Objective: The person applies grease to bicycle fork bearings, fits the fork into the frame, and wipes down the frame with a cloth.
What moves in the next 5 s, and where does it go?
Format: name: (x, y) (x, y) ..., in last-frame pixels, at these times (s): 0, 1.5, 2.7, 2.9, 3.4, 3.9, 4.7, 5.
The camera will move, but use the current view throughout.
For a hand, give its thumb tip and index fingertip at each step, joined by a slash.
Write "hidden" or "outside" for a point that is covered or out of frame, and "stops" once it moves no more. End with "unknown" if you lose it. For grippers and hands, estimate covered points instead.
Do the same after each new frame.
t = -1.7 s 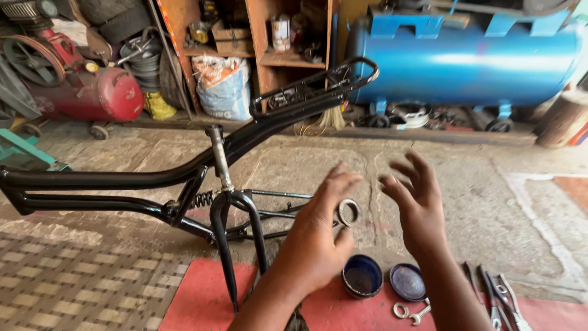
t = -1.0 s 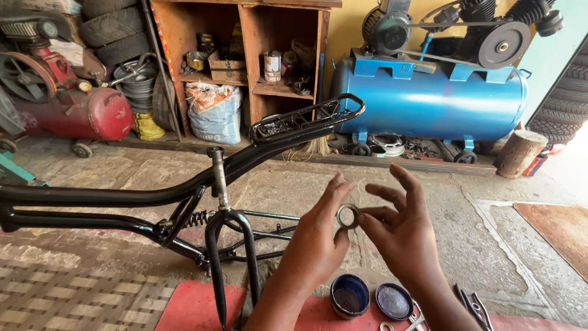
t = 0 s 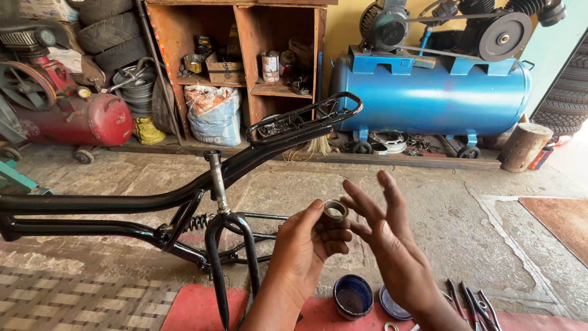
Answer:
metal bearing cup ring: (335, 211) (324, 211) (335, 219) (335, 219) (339, 223) (354, 236) (347, 229) (347, 228)
left hand: (317, 201)/(336, 213) (307, 198)/(328, 214) (316, 203)/(331, 226) (316, 204)/(335, 226) (321, 204)/(341, 226) (343, 219)/(351, 239) (336, 216)/(343, 235) (336, 217)/(342, 235)
right hand: (383, 223)/(383, 173) (360, 243)/(340, 199) (411, 209)/(345, 205) (410, 209)/(346, 207) (409, 210)/(355, 212) (389, 214)/(362, 221) (369, 231)/(351, 210) (362, 227)/(349, 206)

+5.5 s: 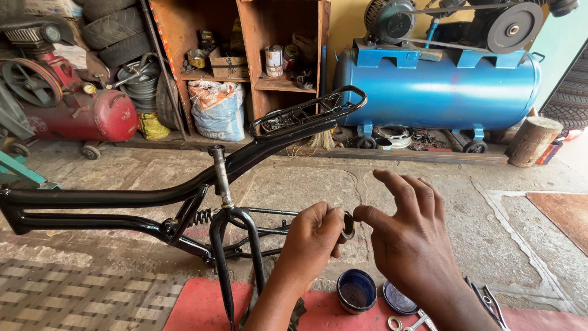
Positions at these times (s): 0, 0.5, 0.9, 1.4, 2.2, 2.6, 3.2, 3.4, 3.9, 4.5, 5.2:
metal bearing cup ring: (347, 225) (343, 219) (329, 201) (332, 194) (331, 196) (338, 195) (329, 192) (329, 196) (327, 188) (334, 194) (339, 201)
left hand: (341, 212)/(344, 230) (327, 203)/(343, 222) (309, 193)/(327, 202) (314, 193)/(325, 199) (322, 200)/(329, 200) (330, 200)/(336, 199) (320, 194)/(326, 195) (322, 196)/(329, 195) (317, 192)/(324, 193) (318, 193)/(337, 195) (322, 197)/(342, 202)
right hand: (379, 229)/(355, 214) (362, 236)/(344, 197) (356, 241)/(337, 208) (369, 219)/(360, 187) (350, 311)/(346, 296) (352, 302)/(346, 298) (353, 302)/(348, 294) (353, 301)/(346, 295) (352, 224)/(347, 210) (365, 217)/(354, 180) (362, 213)/(351, 193)

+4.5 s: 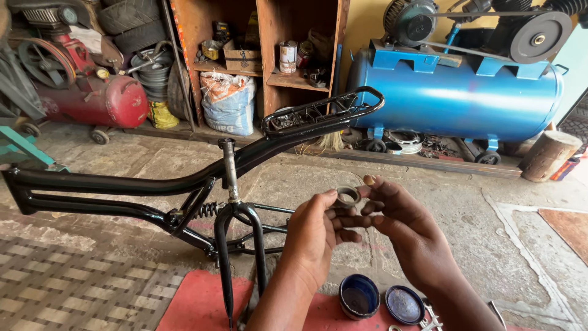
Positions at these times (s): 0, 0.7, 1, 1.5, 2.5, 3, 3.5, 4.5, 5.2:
metal bearing cup ring: (346, 197) (351, 204) (353, 205) (351, 205) (335, 198) (345, 204) (356, 209) (343, 188) (350, 187)
left hand: (330, 195)/(349, 199) (334, 199)/(354, 206) (336, 201)/(355, 209) (335, 202)/(356, 210) (320, 199)/(340, 201) (326, 200)/(353, 209) (333, 201)/(358, 215) (333, 195)/(342, 197) (351, 203)/(351, 201)
right hand: (377, 223)/(368, 184) (374, 219)/(363, 197) (373, 215)/(365, 197) (378, 214)/(366, 194) (386, 219)/(355, 198) (372, 227)/(364, 197) (375, 218)/(361, 190) (372, 223)/(360, 180) (364, 217)/(368, 177)

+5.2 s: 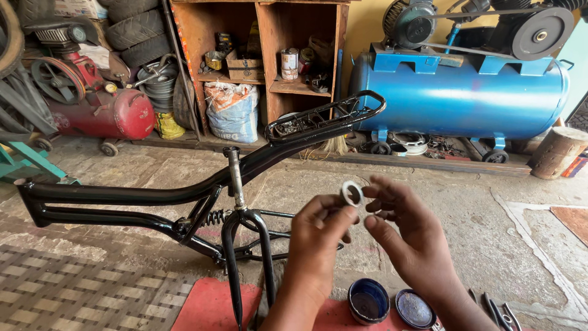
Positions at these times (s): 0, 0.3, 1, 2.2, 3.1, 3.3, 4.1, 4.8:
metal bearing cup ring: (352, 193) (366, 203) (342, 204) (336, 196) (334, 191) (332, 192) (341, 199) (345, 200)
left hand: (354, 210)/(354, 207) (353, 212)/(364, 214) (324, 197)/(342, 204) (320, 195)/(331, 201) (326, 197)/(330, 198) (325, 197)/(331, 199) (324, 199)/(335, 204) (329, 200)/(337, 204)
right hand: (367, 224)/(370, 183) (364, 222)/(382, 174) (382, 220)/(364, 186) (368, 225)/(360, 185) (358, 234)/(352, 186) (362, 227)/(345, 191) (359, 234)/(353, 183) (362, 227)/(354, 185)

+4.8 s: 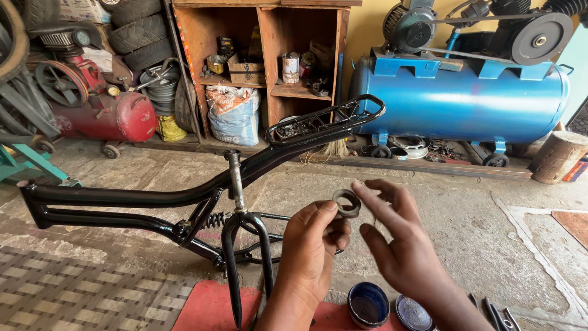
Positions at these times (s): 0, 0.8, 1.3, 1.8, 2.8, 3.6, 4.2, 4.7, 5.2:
metal bearing cup ring: (346, 203) (335, 226) (332, 292) outside stops
black bicycle fork with silver steerer: (242, 218) (242, 218) (242, 218) (242, 218) (242, 218) (220, 233) outside hidden hidden
left hand: (330, 203)/(338, 207) (323, 207)/(320, 203) (310, 229)/(306, 229) (278, 229)/(276, 233) (174, 251)/(176, 253) (164, 260)/(161, 258) outside unknown
right hand: (364, 230)/(356, 188) (333, 238)/(339, 201) outside/(325, 321) outside (241, 208)/(255, 195) (210, 197)/(223, 192) outside unknown

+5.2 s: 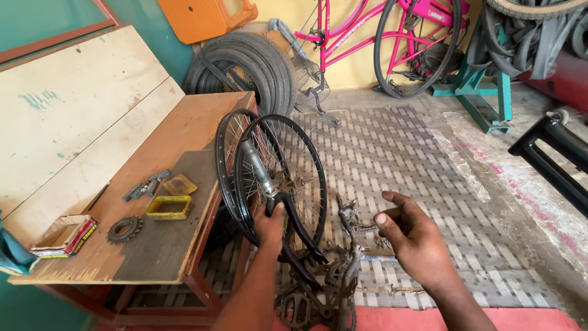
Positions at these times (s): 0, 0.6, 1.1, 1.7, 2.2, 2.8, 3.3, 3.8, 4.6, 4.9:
black bicycle fork with silver steerer: (275, 200) (262, 200) hidden hidden hidden hidden hidden hidden hidden hidden
black bicycle frame with rear rack: (565, 149) (565, 149) (565, 149) (565, 149) (565, 149) (565, 149) (565, 149) outside outside outside
dark olive cloth rag: outside outside outside outside outside (525, 303) (480, 277) outside outside outside
left hand: (282, 205)/(277, 208) (262, 199)/(259, 201) (373, 176)/(351, 173) outside outside outside/(502, 293) (506, 270)/(480, 256) outside outside outside
right hand: (379, 218)/(386, 196) (395, 216)/(396, 205) outside outside outside outside outside outside unknown

